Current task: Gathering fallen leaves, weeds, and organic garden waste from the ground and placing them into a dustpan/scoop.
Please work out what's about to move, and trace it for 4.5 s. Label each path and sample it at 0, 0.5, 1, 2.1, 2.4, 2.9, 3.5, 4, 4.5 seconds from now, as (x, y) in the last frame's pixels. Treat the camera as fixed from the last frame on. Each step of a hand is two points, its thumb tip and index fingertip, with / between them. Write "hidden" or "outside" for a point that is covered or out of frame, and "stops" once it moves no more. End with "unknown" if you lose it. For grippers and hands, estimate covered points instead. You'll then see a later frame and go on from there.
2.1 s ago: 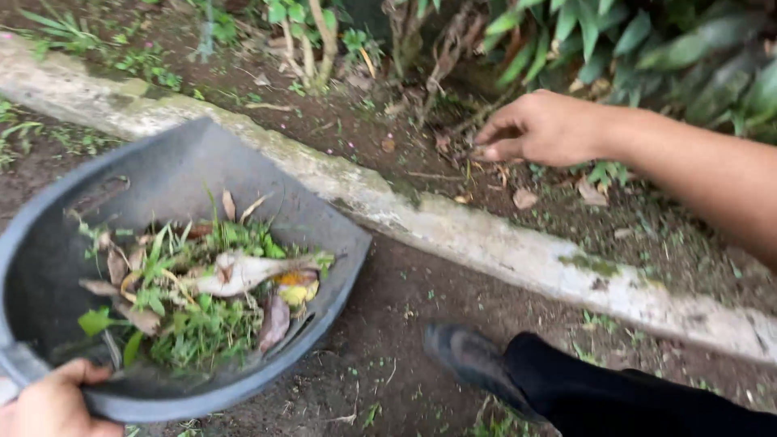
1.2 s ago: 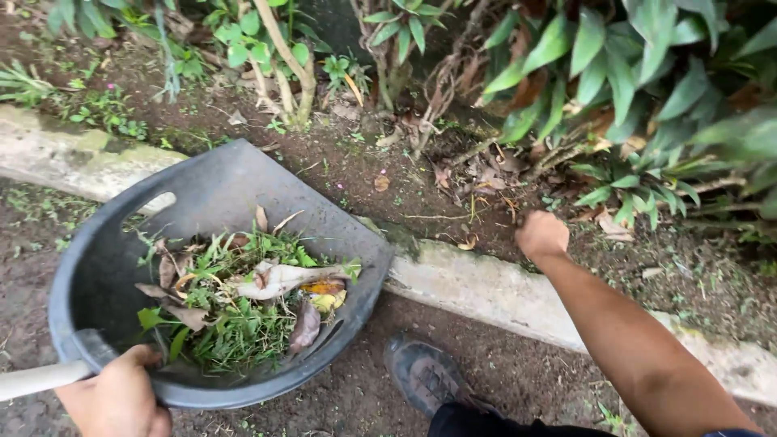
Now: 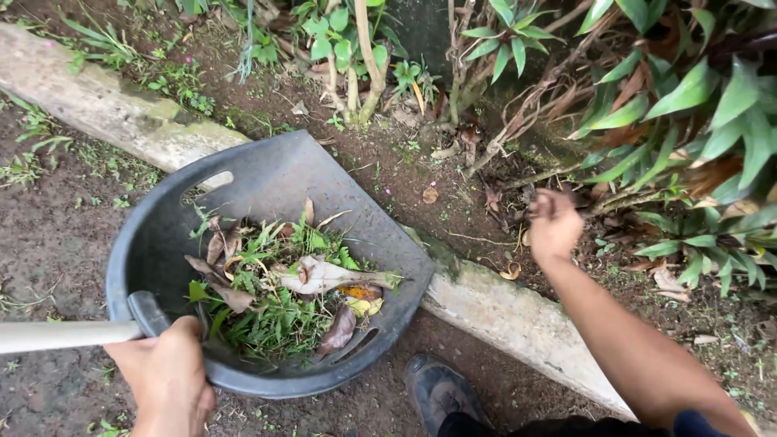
dark gray dustpan with white handle: (267, 265) (255, 266) (262, 254) (217, 274) (233, 270) (237, 269) (237, 267) (237, 271) (240, 263)
left hand: (192, 320)/(128, 311) (181, 324)/(117, 312) (188, 313)/(129, 301) (139, 330)/(78, 328) (144, 322)/(71, 325) (150, 323)/(71, 325) (149, 319)/(79, 319) (152, 322)/(90, 323) (149, 316)/(89, 323)
right hand: (542, 198)/(536, 191) (486, 144)/(507, 151) (507, 141)/(505, 142) (319, 252)/(313, 221) (367, 176)/(366, 162) (342, 155)/(341, 154) (337, 136)/(336, 133) (287, 213)/(276, 201) (411, 150)/(405, 144)

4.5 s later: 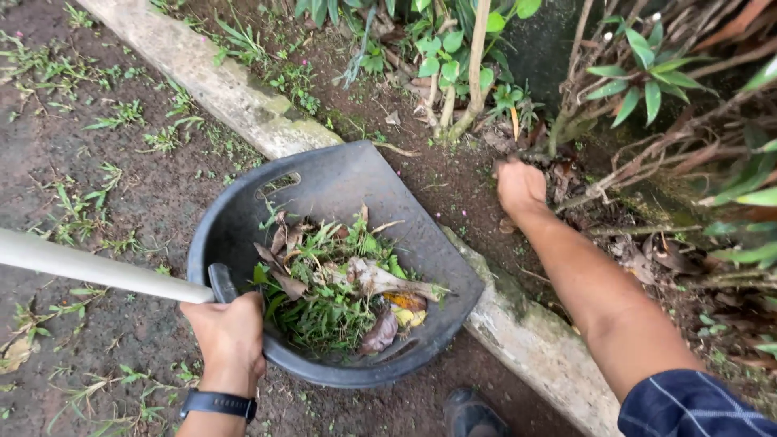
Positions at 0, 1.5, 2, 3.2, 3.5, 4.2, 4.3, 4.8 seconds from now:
green weed with a long yellow leaf: (511, 103) (511, 103) (511, 103) (524, 91) (538, 99) (473, 130) (439, 154) (324, 252)
curled dry brown leaf: (534, 183) (534, 183) (528, 159) (408, 224) (407, 221) (409, 221) (409, 222) (407, 241)
left hand: (254, 295)/(204, 291) (260, 289)/(206, 284) (261, 286)/(207, 283) (263, 295)/(207, 286) (263, 290)/(208, 280) (273, 280)/(220, 277) (273, 283)/(222, 280) (257, 297)/(199, 292)
right hand: (504, 176)/(498, 170) (472, 194)/(467, 188) (517, 182)/(512, 180) (508, 98)/(534, 99) (532, 102)/(539, 92) (474, 139)/(464, 144) (442, 167)/(433, 173) (459, 243)/(454, 240)

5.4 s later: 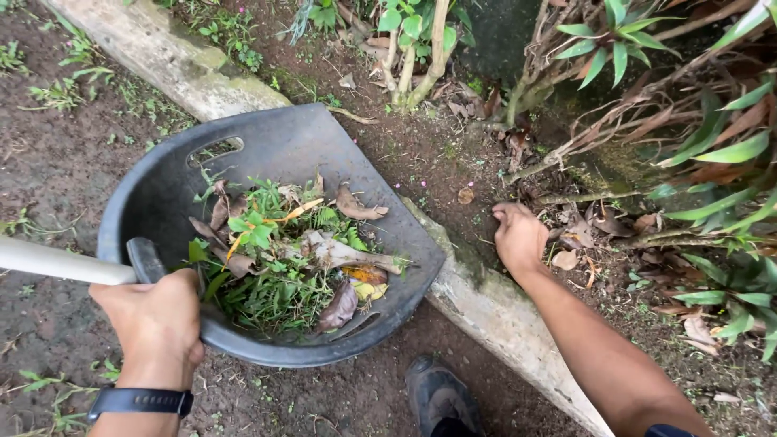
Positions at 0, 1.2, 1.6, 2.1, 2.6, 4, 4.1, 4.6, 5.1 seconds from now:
dark gray dustpan with white handle: (270, 237) (287, 238) (297, 246) (276, 269) (117, 271) (67, 331) (75, 332) (96, 337) (77, 338)
green weed with a long yellow leaf: (257, 225) (263, 226) (255, 231) (259, 258) (110, 248) (88, 285) (92, 285) (96, 300) (81, 294)
curled dry brown leaf: (357, 208) (357, 209) (353, 235) (348, 291) (224, 271) (177, 264) (180, 267) (183, 287) (149, 290)
left hand: (190, 274)/(125, 273) (196, 267)/(138, 263) (175, 280)/(124, 269) (139, 300)/(96, 284) outside outside outside outside outside
right hand: (501, 213)/(495, 209) (429, 175)/(426, 174) (399, 164)/(396, 162) (329, 256)/(305, 211) (359, 237)/(354, 196) (312, 122)/(308, 115) (314, 113)/(311, 111) (148, 234)/(126, 214) (219, 179)/(221, 155)

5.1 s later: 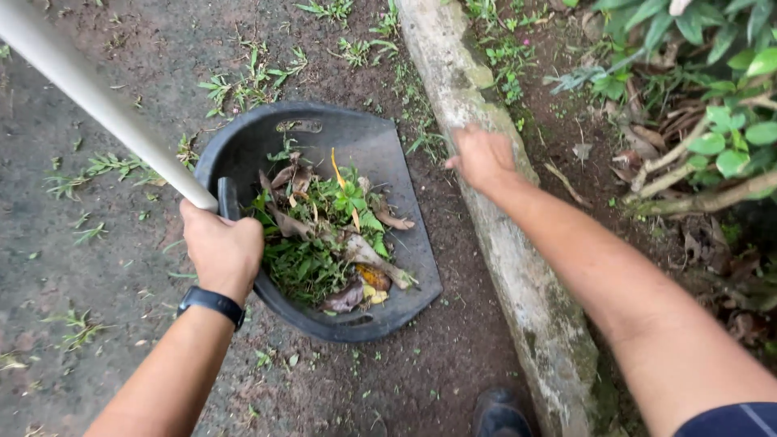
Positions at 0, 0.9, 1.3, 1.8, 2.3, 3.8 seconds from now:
dark gray dustpan with white handle: (318, 221) (322, 215) (323, 232) (319, 211) (324, 217) (357, 220)
green weed with a long yellow leaf: (347, 194) (346, 190) (350, 207) (348, 186) (347, 194) (374, 190)
curled dry brown leaf: (391, 217) (391, 217) (396, 237) (391, 216) (390, 222) (413, 232)
left hand: (234, 222)/(206, 203) (238, 212)/(209, 192) (239, 217)/(201, 203) (236, 207)/(206, 194) (235, 211)/(204, 198) (269, 199)/(233, 185)
right hand: (448, 159)/(459, 142) (449, 86)/(449, 97) (418, 151)/(421, 134) (445, 158)/(451, 161) (414, 199)/(415, 195) (456, 154)/(456, 146)

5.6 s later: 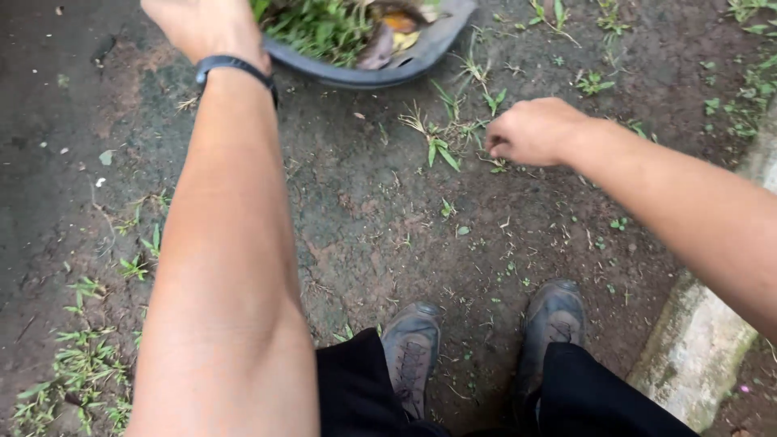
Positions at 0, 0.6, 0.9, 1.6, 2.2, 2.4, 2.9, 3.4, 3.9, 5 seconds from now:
dark gray dustpan with white handle: hidden (280, 19) (266, 22) (420, 9) (482, 84) (436, 83) (446, 82) (434, 84) (442, 78) (443, 79)
green weed with a long yellow leaf: hidden outside outside outside (539, 82) (489, 73) (500, 76) (486, 80) (490, 81) (498, 69)
curled dry brown leaf: hidden hidden (337, 3) (518, 5) (555, 123) (516, 115) (520, 111) (506, 116) (511, 112) (515, 112)
right hand: (497, 155)/(496, 149) (395, 160)/(400, 150) (396, 169)/(394, 165) outside (687, 176)/(685, 175) (647, 225)/(646, 217) (626, 221)/(623, 217) (564, 141)/(563, 135) (565, 143)/(560, 144) (553, 99)/(552, 93)

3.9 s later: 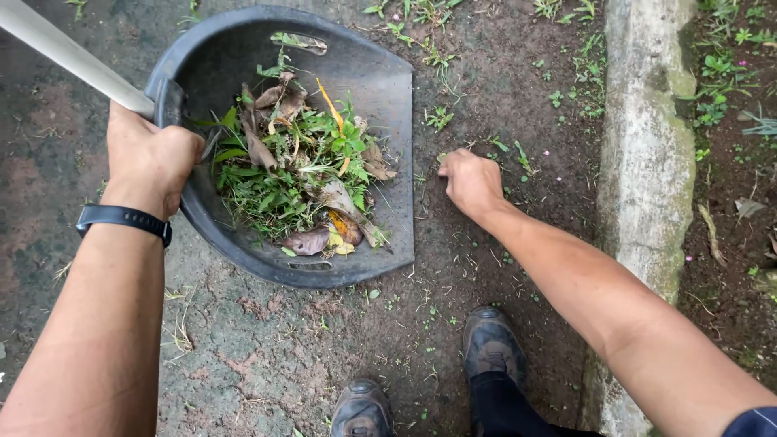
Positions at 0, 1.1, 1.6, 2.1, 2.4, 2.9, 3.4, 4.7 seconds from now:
dark gray dustpan with white handle: (289, 148) (286, 153) (289, 158) (282, 164) (296, 148) (301, 153) (305, 155) (334, 142)
green weed with a long yellow leaf: (344, 137) (344, 128) (349, 143) (341, 145) (352, 117) (367, 141) (366, 139) (386, 120)
curled dry brown leaf: (376, 164) (376, 167) (378, 178) (374, 179) (394, 161) (393, 175) (393, 176) (413, 160)
small green grass sprig: (523, 158) (523, 158) (523, 158) (523, 158) (523, 158) (511, 147) (526, 144) hidden
left hand: (195, 142)/(153, 98) (180, 139)/(139, 85) (190, 140)/(152, 94) (197, 145)/(148, 100) (198, 144)/(175, 106) (223, 136)/(177, 91) (226, 134)/(185, 93) (220, 107)/(175, 3)
right hand: (449, 171)/(444, 172) (408, 149)/(406, 142) (435, 188)/(430, 176) (417, 174)/(409, 173) (467, 165)/(466, 158) (506, 161)/(512, 151) (530, 152)/(529, 155) (491, 163)/(487, 155)

